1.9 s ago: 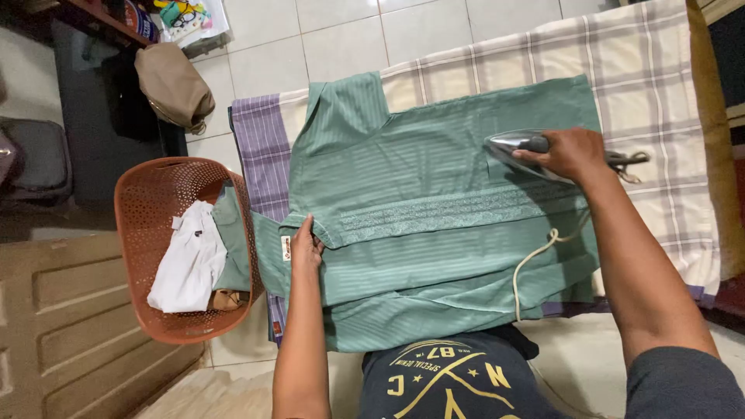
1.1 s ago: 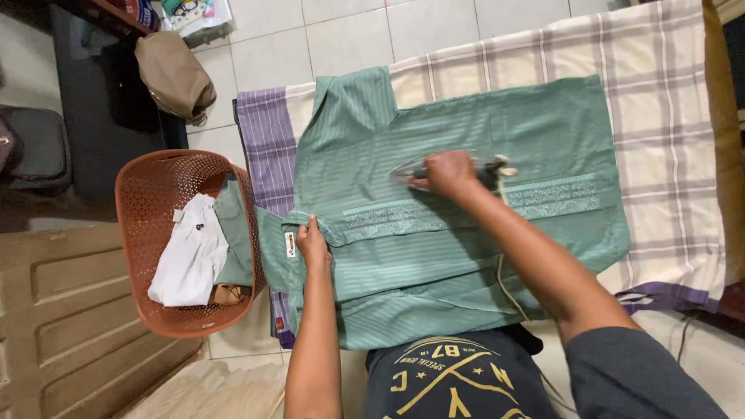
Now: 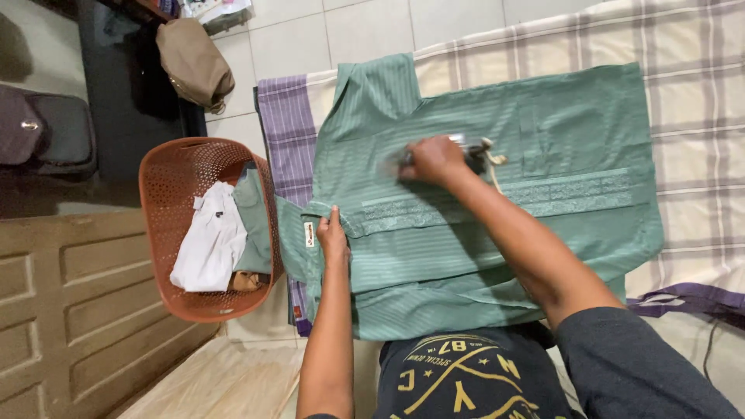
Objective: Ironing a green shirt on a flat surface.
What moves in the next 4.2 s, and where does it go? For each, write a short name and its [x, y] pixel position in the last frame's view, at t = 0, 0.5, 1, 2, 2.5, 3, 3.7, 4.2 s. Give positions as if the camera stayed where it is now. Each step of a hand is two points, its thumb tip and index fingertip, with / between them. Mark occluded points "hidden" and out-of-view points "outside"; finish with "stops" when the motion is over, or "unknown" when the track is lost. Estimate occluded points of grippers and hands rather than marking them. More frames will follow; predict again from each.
silver clothes iron: [433, 159] [432, 164] [469, 141] [468, 164] [466, 166] [470, 207] [590, 190] [562, 163]
green striped shirt: [466, 205] [466, 200] [468, 201] [459, 202] [461, 200] [456, 208] [450, 211] [463, 189]
left hand: [333, 208]/[339, 217] [333, 206]/[339, 211] [337, 205]/[342, 203] [355, 222]/[359, 228] [356, 222]/[359, 226] [351, 222]/[355, 227] [349, 224]/[352, 233] [429, 200]/[412, 179]
right hand: [397, 164]/[420, 153] [401, 185]/[415, 165] [438, 151]/[458, 139] [442, 177]/[460, 161] [435, 181]/[456, 165] [438, 206]/[463, 203] [584, 166]/[608, 178] [555, 145]/[578, 151]

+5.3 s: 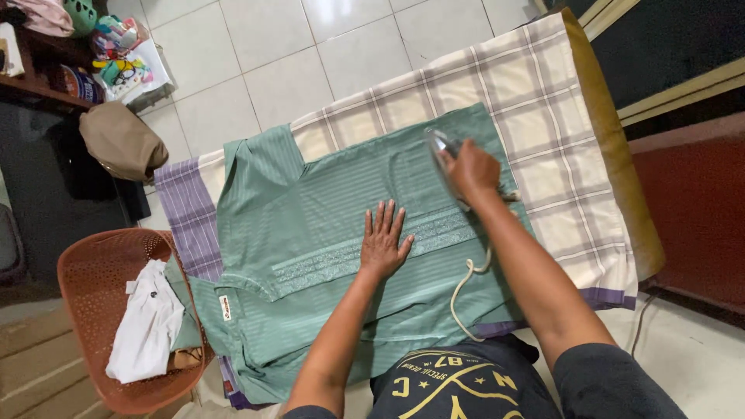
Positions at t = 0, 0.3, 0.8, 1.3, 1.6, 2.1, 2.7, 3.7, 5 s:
silver clothes iron: [452, 166] [469, 149] [484, 178] [497, 192] [482, 153] [469, 168] [375, 154] [454, 130] [459, 234]
green striped shirt: [363, 251] [363, 251] [363, 251] [363, 251] [363, 251] [363, 251] [363, 251] [363, 251] [379, 255]
left hand: [413, 237]/[401, 208] [425, 186]/[412, 160] [426, 180]/[412, 149] [407, 231]/[388, 203] [408, 216]/[384, 193] [355, 173]/[337, 147] [332, 196]/[306, 178] [352, 179]/[330, 154] [266, 301]/[243, 302]
right hand: [439, 155]/[464, 154] [457, 133]/[483, 133] [475, 163]/[501, 165] [489, 178]/[515, 181] [472, 133]/[499, 136] [450, 157]/[468, 151] [345, 169]/[366, 150] [426, 132]/[453, 122] [432, 244]/[460, 232]

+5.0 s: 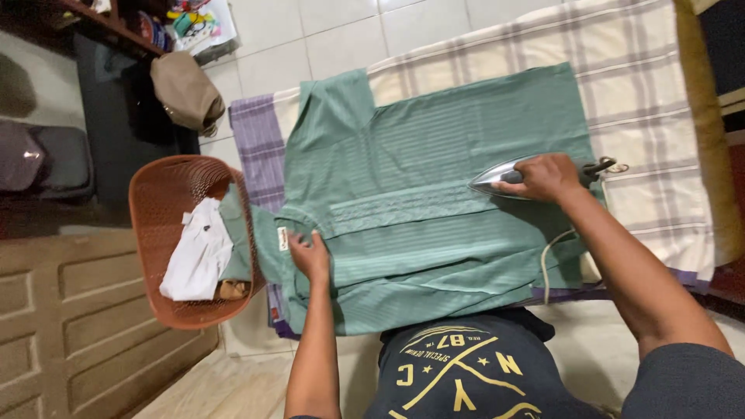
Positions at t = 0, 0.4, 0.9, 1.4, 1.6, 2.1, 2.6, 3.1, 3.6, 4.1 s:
silver clothes iron: [526, 179] [441, 201] [376, 209] [347, 212] [349, 216] [341, 213] [327, 205] [356, 216] [349, 206] [369, 207]
green striped shirt: [428, 205] [434, 204] [438, 202] stops
left hand: [316, 232]/[292, 231] [325, 226]/[307, 225] [320, 226]/[317, 233] [311, 216]/[314, 223] [284, 206]/[290, 216] [284, 215]/[295, 220] [315, 225]/[318, 236] [305, 215]/[307, 219] [319, 215]/[322, 229] [327, 221]/[323, 231]
right hand: [496, 187]/[526, 180] [405, 208]/[431, 198] [344, 222]/[368, 209] [317, 215]/[335, 203] [324, 223]/[339, 211] [311, 219]/[329, 207] [298, 210]/[313, 196] [328, 215]/[348, 207] [329, 203]/[337, 197] [342, 205]/[360, 197]

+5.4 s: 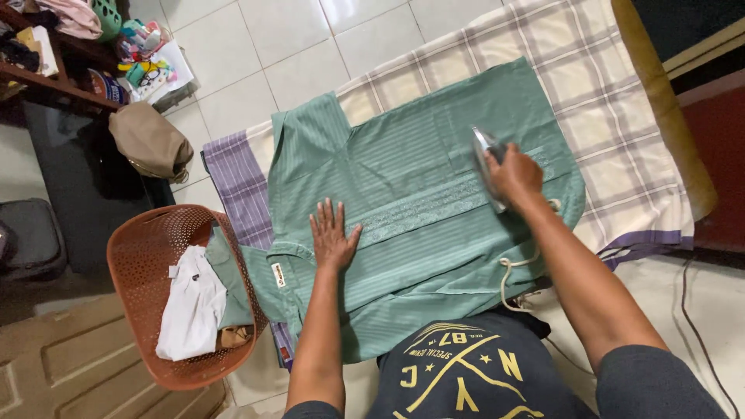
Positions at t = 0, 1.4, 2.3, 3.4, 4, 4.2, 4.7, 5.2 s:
silver clothes iron: [495, 170] [556, 126] [532, 89] [534, 92] [517, 142] [478, 139] [524, 79] [547, 112]
left hand: [360, 226]/[339, 201] [409, 189]/[391, 165] [487, 148]/[478, 118] [414, 167]/[392, 144] [345, 199]/[315, 190] stops
right hand: [485, 152]/[509, 151] [545, 107]/[572, 107] [523, 71]/[549, 70] [526, 73]/[553, 71] [503, 129]/[525, 123] [461, 129]/[483, 121] [509, 61]/[536, 54] [539, 94]/[567, 92]

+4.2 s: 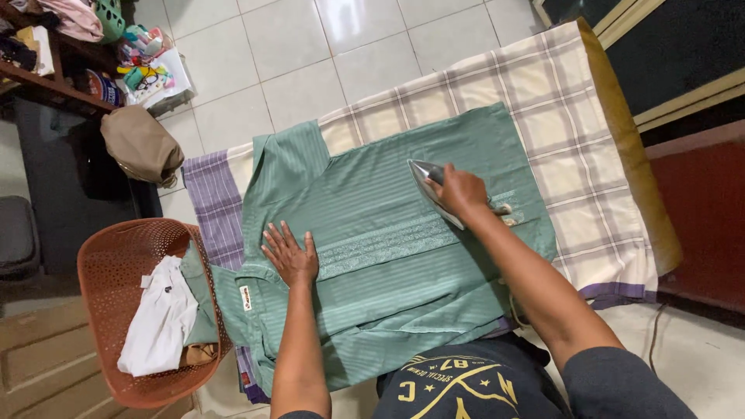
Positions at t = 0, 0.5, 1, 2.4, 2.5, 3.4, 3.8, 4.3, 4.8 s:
silver clothes iron: [442, 192] [492, 139] [512, 172] [398, 183] [391, 176] [353, 176] [354, 193] [324, 200] [307, 216]
left hand: [308, 233]/[280, 222] [308, 233]/[280, 221] [307, 234]/[278, 221] [313, 209]/[301, 195] [323, 183]/[317, 168] [308, 223]/[296, 207] [291, 266]/[264, 246] [244, 222]/[227, 216] [233, 202]/[232, 207]
right hand: [426, 180]/[449, 174] [478, 121]/[504, 117] [506, 154]/[533, 156] [385, 172]/[407, 166] [377, 164]/[399, 160] [333, 175]/[350, 163] [334, 204]/[343, 188] [301, 202]/[319, 188] [284, 238]/[294, 218]

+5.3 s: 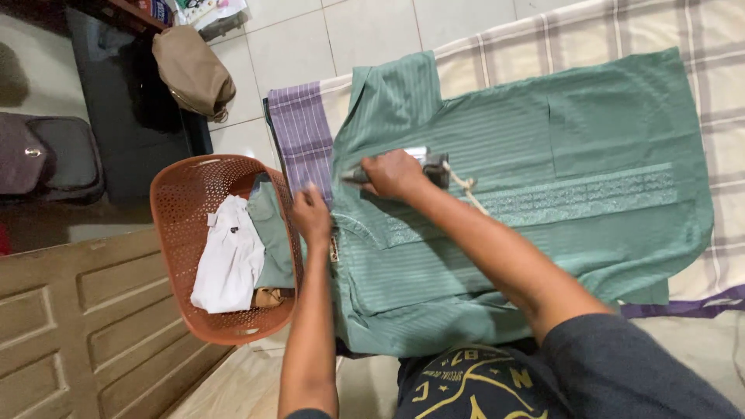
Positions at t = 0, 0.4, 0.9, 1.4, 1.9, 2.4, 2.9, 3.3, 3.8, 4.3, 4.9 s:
silver clothes iron: [391, 172] [397, 185] [586, 213] [660, 258] [545, 224] [666, 204] [524, 227] [650, 210] [540, 232] [591, 217] [693, 175]
green striped shirt: [501, 212] [503, 215] [506, 230] [502, 212] [499, 211] [495, 215] [495, 215] [495, 215] [495, 215] [495, 215] [494, 192]
left hand: [312, 184]/[314, 196] [364, 238]/[365, 238] [434, 251]/[427, 223] [423, 184]/[415, 185] [439, 164]/[431, 149] [416, 233]/[396, 209] [425, 246]/[407, 218] [419, 244]/[398, 219] [398, 243]/[372, 225] [433, 231]/[424, 221] [577, 120]/[576, 114]
right hand: [361, 189]/[375, 169] [369, 206]/[379, 185] [575, 207]/[598, 198] [630, 269]/[642, 242] [512, 237]/[530, 222] [633, 211]/[653, 194] [495, 245]/[514, 230] [617, 211]/[641, 199] [503, 244]/[524, 233] [557, 221]/[575, 206] [656, 190]/[682, 178]

